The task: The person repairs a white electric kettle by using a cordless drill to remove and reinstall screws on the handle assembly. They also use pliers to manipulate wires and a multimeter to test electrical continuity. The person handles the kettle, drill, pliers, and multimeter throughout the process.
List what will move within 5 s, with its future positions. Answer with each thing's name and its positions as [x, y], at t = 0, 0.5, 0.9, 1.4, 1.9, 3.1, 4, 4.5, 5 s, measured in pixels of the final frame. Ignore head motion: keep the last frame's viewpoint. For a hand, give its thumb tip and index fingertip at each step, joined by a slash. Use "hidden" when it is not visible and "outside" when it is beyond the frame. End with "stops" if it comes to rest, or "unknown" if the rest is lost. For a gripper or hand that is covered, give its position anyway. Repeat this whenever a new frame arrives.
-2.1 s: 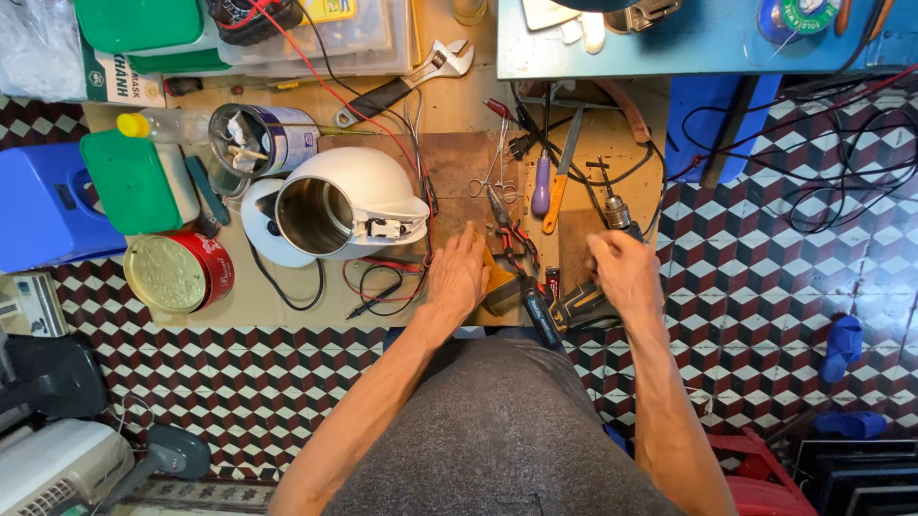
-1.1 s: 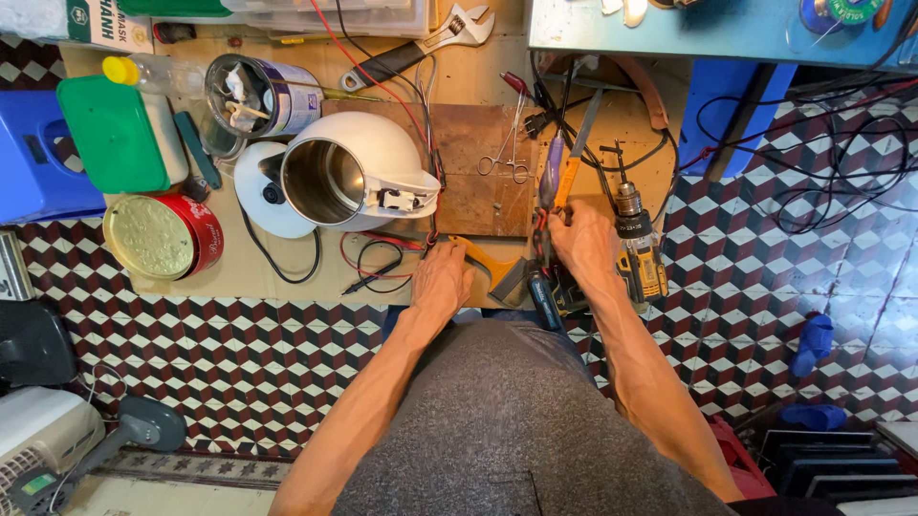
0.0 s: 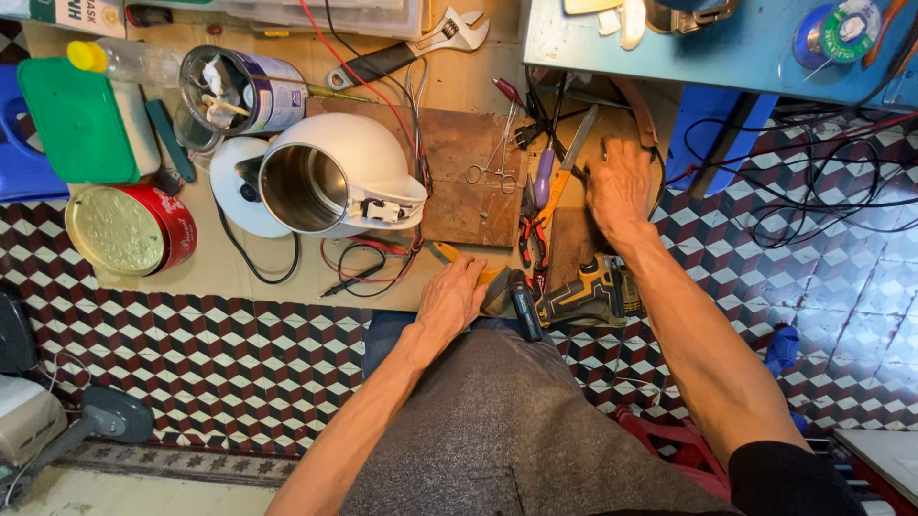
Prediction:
small metal screw: hidden hidden [523, 214] [460, 258] [436, 268] [296, 293] [308, 290] hidden hidden
left hand: [483, 288]/[480, 262] [461, 289]/[454, 265] [440, 295]/[446, 277] [427, 283]/[446, 261] [418, 293]/[427, 273] [190, 258]/[193, 251] [185, 258]/[184, 252] [181, 253]/[175, 248] [256, 254]/[255, 229]
right hand: [593, 180]/[591, 171] [592, 168]/[596, 158] [539, 232]/[536, 217] [487, 264]/[478, 253] [466, 275]/[450, 265] [305, 299]/[310, 285] [308, 297]/[320, 280] [317, 298]/[335, 281] [421, 259]/[433, 240]

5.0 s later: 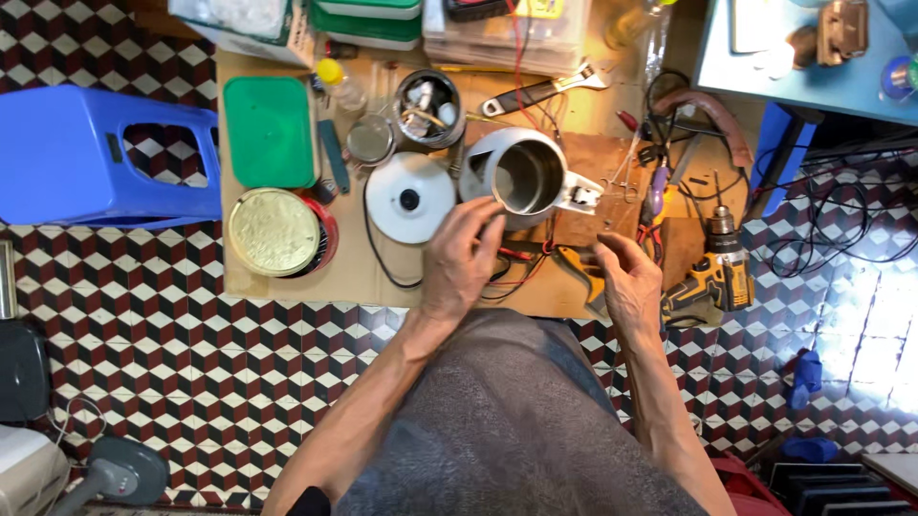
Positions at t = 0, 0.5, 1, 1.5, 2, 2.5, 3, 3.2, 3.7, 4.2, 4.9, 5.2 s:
white electric kettle: [516, 176] [522, 177] [462, 251] [383, 280] [365, 283] [415, 244] [484, 206] [503, 197] [529, 181] stops
flat yellow remote-like device: [758, 22] [758, 22] [758, 22] [758, 22] [758, 22] [758, 22] [758, 22] [758, 22] [758, 22] [758, 22] [704, 37] [822, 110]
short black cable with connector: hidden hidden [574, 183] [557, 190] [568, 184] [589, 180] stops
steel forceps: [622, 172] [622, 172] [622, 172] [622, 172] [622, 172] [622, 172] [625, 173] [630, 175] [653, 173] hidden hidden hidden
left hand: [496, 227]/[492, 207] [553, 216]/[544, 213] [475, 297]/[464, 288] [400, 325]/[382, 321] [378, 324]/[363, 319] [428, 285]/[414, 278] [499, 246]/[484, 241] [520, 233]/[505, 225] [544, 224]/[541, 208] [552, 218]/[551, 204] stops
right hand: [599, 245]/[598, 234] [587, 217]/[591, 184] [597, 203]/[595, 196] [544, 206]/[555, 197] [559, 197]/[563, 186] [633, 223]/[632, 218] [636, 189]/[640, 193] [641, 196]/[647, 199] [696, 196]/[698, 198] [738, 75]/[756, 63] [676, 75]/[731, 33] [786, 116]/[818, 120]

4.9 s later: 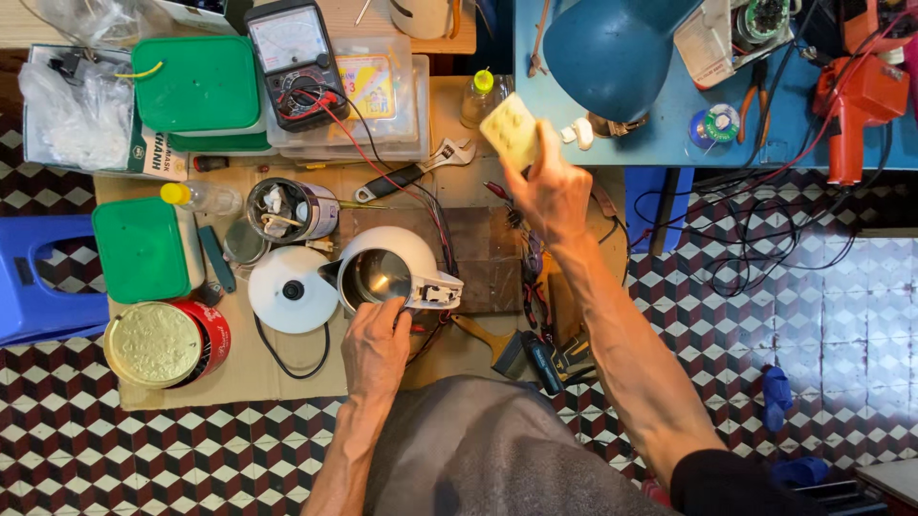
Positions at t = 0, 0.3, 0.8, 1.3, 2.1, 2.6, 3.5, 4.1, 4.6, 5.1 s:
white electric kettle: [390, 269] [387, 268] [385, 272] [389, 274] [384, 272] [401, 272] [410, 269] [381, 285] [377, 294] [290, 351]
flat yellow remote-like device: [512, 132] [639, 182] [671, 114] [679, 122] stops
small rusty vise: [614, 123] [614, 123] [614, 123] [650, 108] hidden hidden hidden hidden hidden hidden
curved white plastic piece: [582, 133] [582, 133] [582, 133] [582, 133] [610, 133] [622, 122] stops
left hand: [406, 312]/[401, 302] [404, 313]/[399, 301] [401, 316]/[396, 304] [402, 318]/[398, 306] [402, 315]/[397, 303] [393, 299]/[388, 285] [411, 323]/[376, 281] [327, 328]/[318, 314] [300, 325]/[314, 308] [192, 426]/[212, 389]
right hand: [506, 163]/[542, 122] [615, 187]/[649, 185] [653, 125]/[679, 116] [616, 97]/[640, 90] [612, 147]/[624, 138] [463, 303]/[467, 258] [441, 313]/[440, 273] [389, 338]/[375, 300] [392, 346]/[370, 299] [485, 339]/[490, 318]

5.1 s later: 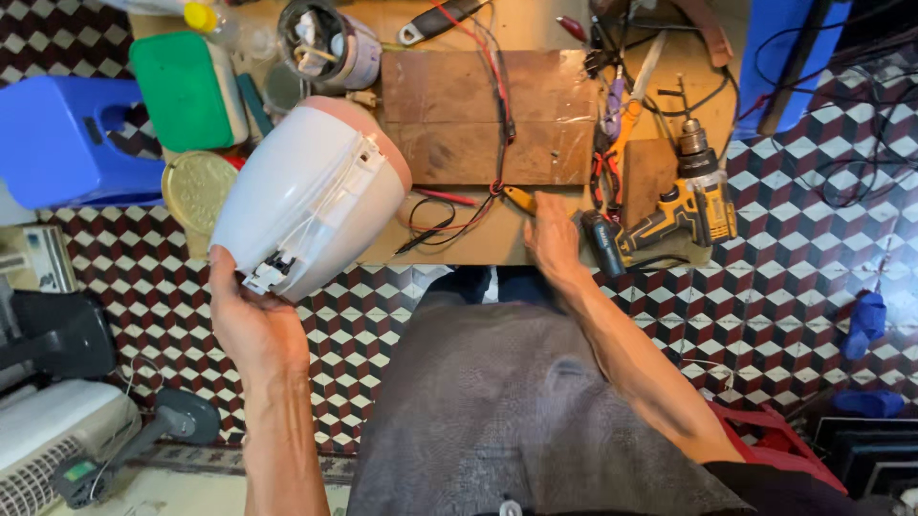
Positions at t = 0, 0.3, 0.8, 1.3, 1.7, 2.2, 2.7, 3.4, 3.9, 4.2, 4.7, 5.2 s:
white electric kettle: [311, 198] [255, 270] [275, 309] [281, 323] [315, 288] [421, 212] [426, 206] [404, 226] [413, 224] [418, 228] [409, 237] [434, 197]
yellow-handled paintbrush: [534, 209] [523, 209] [488, 220] [482, 235] [569, 52] outside outside [536, 65] [543, 58] [503, 80] [521, 115] [545, 67]
red and black multimeter probes: [436, 218] [436, 218] [436, 218] [416, 214] outside outside outside outside stops
short black cable with connector: [508, 125] [508, 125] [508, 125] [508, 125] [508, 125] [508, 125] [508, 125] [523, 47] [551, 26] [563, 23] stops
left hand: [210, 258]/[233, 230] [149, 353]/[170, 314] [187, 374]/[211, 347] [191, 384]/[220, 361] [238, 347]/[270, 324] [370, 232]/[402, 228] [384, 211]/[417, 226] [362, 226]/[394, 239] [371, 218]/[409, 237] [374, 221]/[410, 239] [368, 236]/[407, 255] [417, 191]/[433, 215]
right hand: [529, 222]/[537, 197] [523, 225]/[532, 204] [480, 223]/[472, 205] [427, 244]/[421, 229] [526, 26]/outside unknown

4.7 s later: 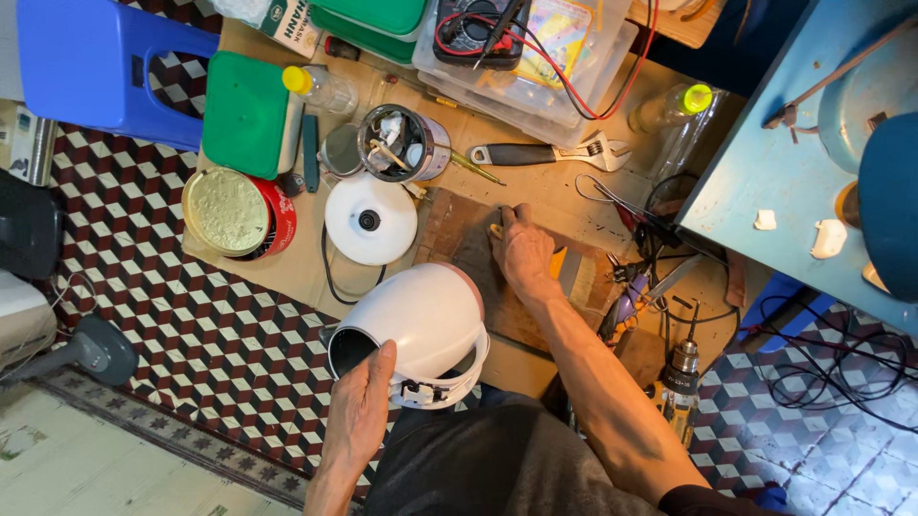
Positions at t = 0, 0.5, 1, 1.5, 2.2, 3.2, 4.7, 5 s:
white electric kettle: [412, 333] [449, 315] [463, 284] [486, 284] stops
yellow-handled paintbrush: [551, 259] [590, 262] [569, 231] stops
round gold tin lid: [227, 211] [227, 211] [227, 211] [227, 211] [227, 211] [227, 211] [250, 220] [258, 218]
open blue and white can of scraps: [403, 143] [403, 143] [403, 143] [403, 143] [433, 128] [456, 124] stops
left hand: [382, 347]/[404, 359] [442, 333]/[444, 346] [501, 332]/[493, 321] [358, 323]/[366, 308] [232, 288]/[239, 272] [304, 161]/[238, 85] [218, 204]/[220, 195] [216, 205]/[220, 196]
right hand: [492, 235]/[504, 213] [605, 248]/[601, 245] [617, 288]/[645, 271] [476, 283]/[519, 247] [388, 122]/[449, 97] [353, 205]/[402, 180] [308, 267]/[321, 262] [310, 248]/[325, 237]

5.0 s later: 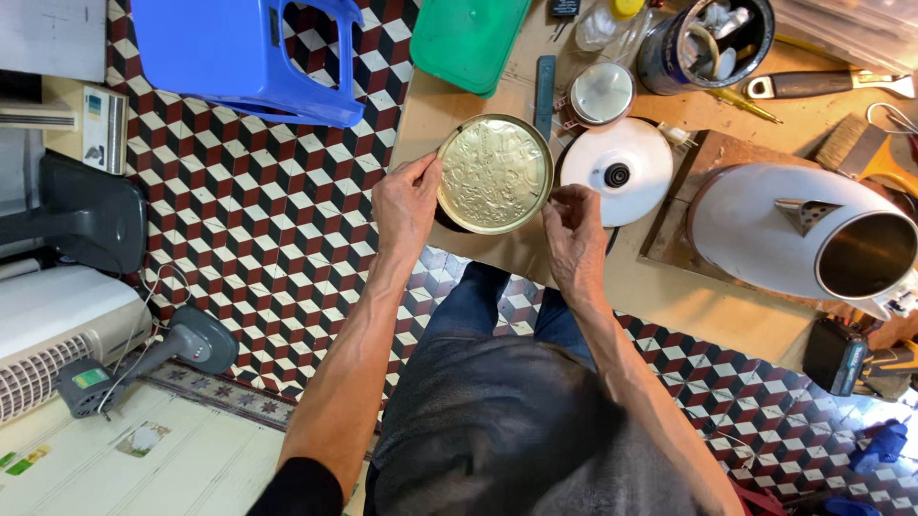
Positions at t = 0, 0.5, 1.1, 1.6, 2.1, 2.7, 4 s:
round gold tin lid: [493, 173] [511, 172] [533, 184] [598, 183] [614, 167] [601, 177] [601, 177]
small metal screw: hidden hidden hidden hidden [714, 290] [720, 296] [516, 235]
left hand: [439, 162]/[433, 152] [455, 161]/[451, 149] [480, 175]/[476, 166] [555, 172]/[551, 164] [564, 179]/[551, 157] [540, 202]/[533, 177] [466, 170]/[467, 157]
right hand: [549, 206]/[561, 191] [553, 206]/[567, 185] [592, 204]/[598, 200] [684, 300]/[676, 290] [742, 319]/[716, 293] [731, 316]/[717, 294] [524, 235]/[519, 237]

